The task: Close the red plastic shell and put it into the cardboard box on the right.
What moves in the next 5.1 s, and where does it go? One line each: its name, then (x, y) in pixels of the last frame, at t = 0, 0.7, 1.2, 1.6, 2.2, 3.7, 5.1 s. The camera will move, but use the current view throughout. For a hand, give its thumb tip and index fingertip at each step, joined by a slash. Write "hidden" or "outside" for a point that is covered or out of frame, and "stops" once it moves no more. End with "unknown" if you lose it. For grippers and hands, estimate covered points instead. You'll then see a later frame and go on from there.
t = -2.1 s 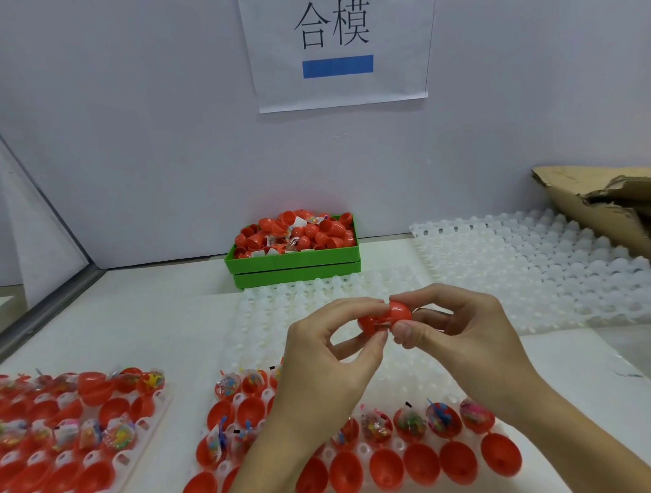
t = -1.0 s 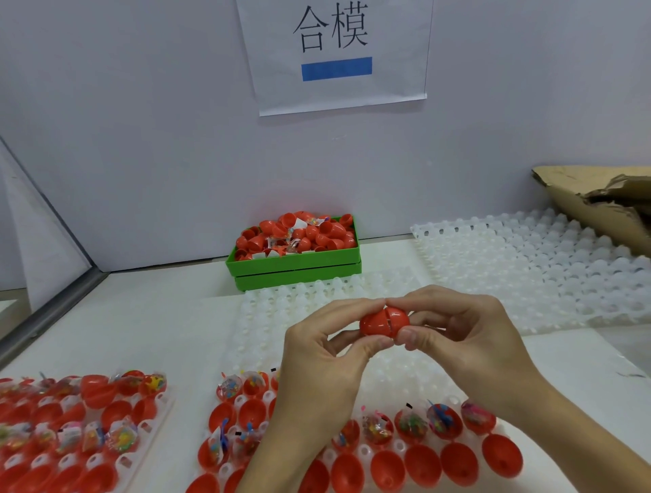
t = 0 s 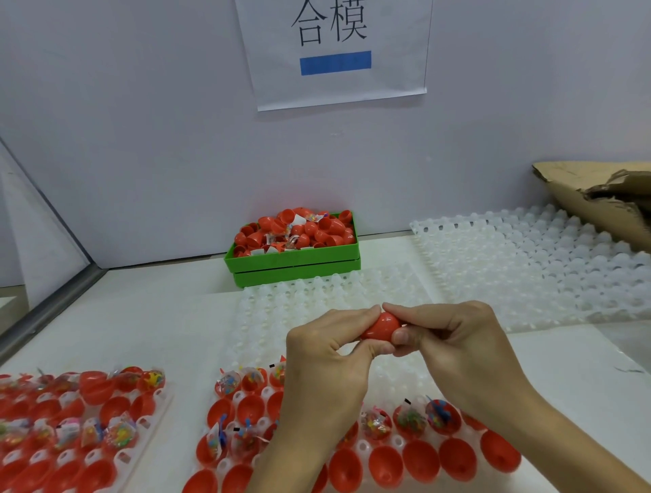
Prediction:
red plastic egg shell: (382, 326) (387, 316) (385, 323) (382, 314) (379, 313) (385, 304) hidden
left hand: (390, 339)/(387, 299) (400, 322)/(390, 290) (390, 316)/(397, 299) (357, 302)/(384, 300) (365, 301)/(385, 301) (379, 306)/(385, 296) unknown
right hand: (399, 332)/(377, 305) (384, 330)/(367, 301) (382, 337)/(365, 310) (388, 328)/(380, 295) (387, 319)/(379, 307) (400, 304)/(393, 283) unknown

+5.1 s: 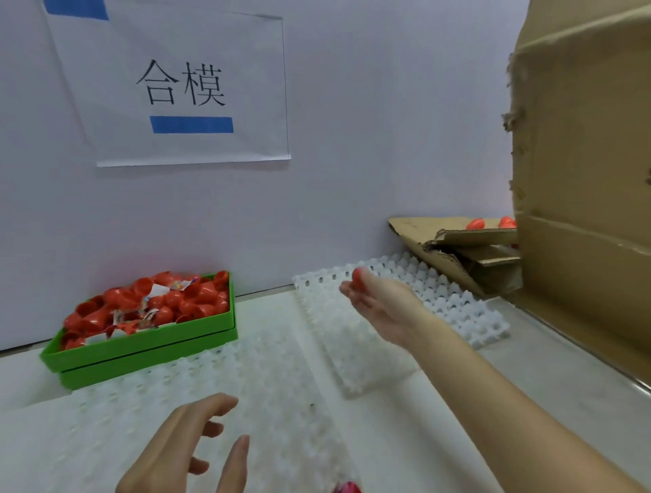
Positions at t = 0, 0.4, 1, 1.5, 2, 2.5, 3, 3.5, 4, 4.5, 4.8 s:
red plastic egg shell: hidden hidden hidden outside outside outside (161, 476) (243, 468) (219, 465) (220, 456) (221, 456)

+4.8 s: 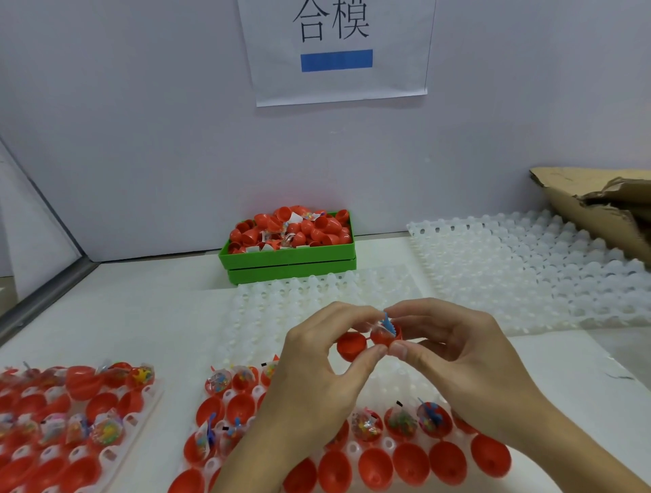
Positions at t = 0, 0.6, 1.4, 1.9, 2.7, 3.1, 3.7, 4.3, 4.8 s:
red plastic egg shell: (369, 340) (372, 337) (373, 339) (374, 338) (372, 334) (366, 341) (367, 340) (366, 337) (380, 321)
left hand: (388, 346)/(390, 313) (388, 343)/(397, 323) (388, 342)/(399, 316) (390, 342)/(396, 312) (388, 339)/(402, 316) (384, 334)/(394, 326) (394, 337)/(398, 323) (388, 328)/(364, 314) (388, 344)/(369, 298)
right hand: (387, 347)/(381, 320) (391, 345)/(387, 314) (394, 342)/(391, 318) (394, 341)/(393, 311) (384, 346)/(393, 306) (385, 352)/(381, 326) (384, 346)/(377, 319) (392, 346)/(382, 329) (399, 332)/(392, 317)

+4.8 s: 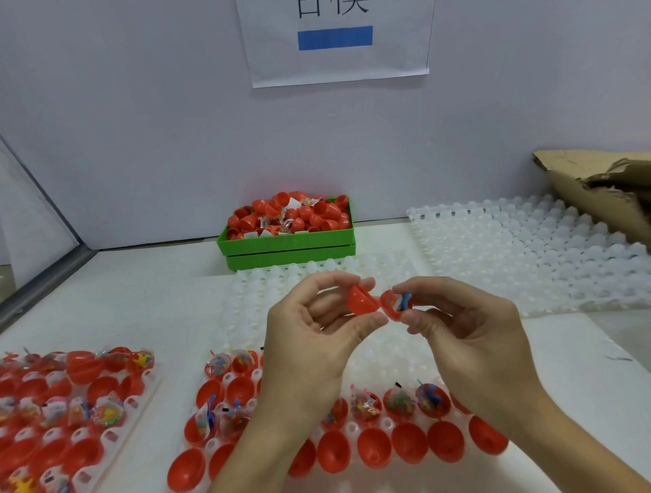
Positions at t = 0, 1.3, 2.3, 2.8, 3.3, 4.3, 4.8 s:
red plastic egg shell: (379, 303) (378, 318) (374, 316) (382, 318) (383, 317) (387, 312) (385, 320)
left hand: (387, 325)/(368, 280) (389, 331)/(389, 307) (394, 326)/(391, 291) (405, 336)/(384, 306) (395, 336)/(387, 299) (386, 326)/(392, 297) (378, 334)/(390, 304)
right hand: (398, 314)/(392, 298) (391, 333)/(390, 311) (398, 320)/(381, 308) (399, 326)/(390, 302) (398, 328)/(391, 301) (395, 326)/(390, 298) (400, 329)/(386, 305)

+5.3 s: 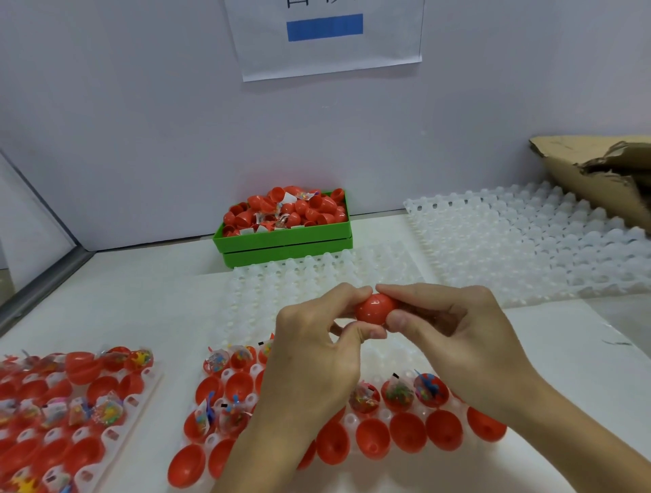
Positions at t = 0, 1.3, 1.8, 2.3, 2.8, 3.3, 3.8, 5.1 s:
red plastic egg shell: (376, 309) (376, 305) (381, 299) (382, 315) (376, 298) (390, 302) (384, 307) (316, 275)
left hand: (374, 319)/(384, 295) (374, 298)/(392, 280) (376, 309)/(377, 282) (370, 326)/(384, 310) (371, 309)/(376, 284) (392, 307)/(396, 273) (391, 303)/(401, 287) (298, 266)/(338, 271)
right hand: (380, 318)/(370, 284) (378, 318)/(365, 277) (380, 314)/(382, 284) (393, 325)/(383, 308) (389, 306)/(381, 283) (386, 316)/(366, 284) (386, 295)/(357, 299) (420, 272)/(382, 285)

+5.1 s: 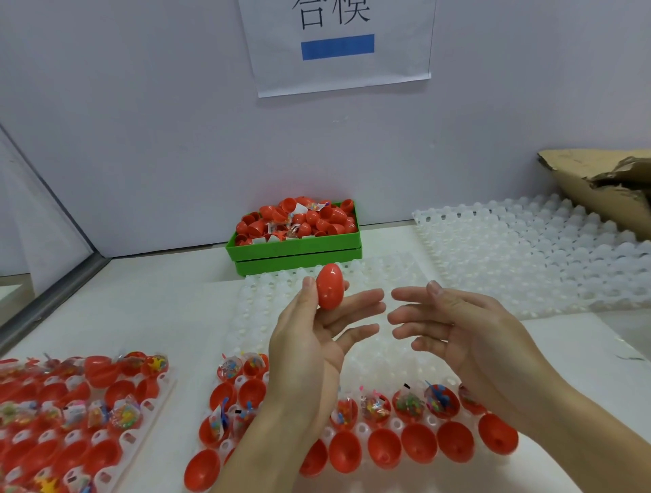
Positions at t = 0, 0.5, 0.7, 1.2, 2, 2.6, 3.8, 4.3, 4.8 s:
red plastic egg shell: (330, 286) (380, 301) (398, 307) (401, 319) (403, 303) (383, 311) (390, 305) (542, 157) outside
left hand: (313, 276)/(350, 282) (388, 298)/(392, 289) (406, 312)/(405, 298) (387, 327)/(401, 300) (397, 310)/(391, 294) (392, 325)/(389, 298) (403, 340)/(399, 308) (374, 309)/(377, 292) unknown
right hand: (431, 284)/(393, 296) (379, 331)/(381, 276) (393, 330)/(391, 277) (395, 337)/(386, 300) (397, 333)/(394, 279) (396, 315)/(387, 299) (383, 311)/(373, 306) (541, 142)/(538, 147) (495, 190)/(490, 180)

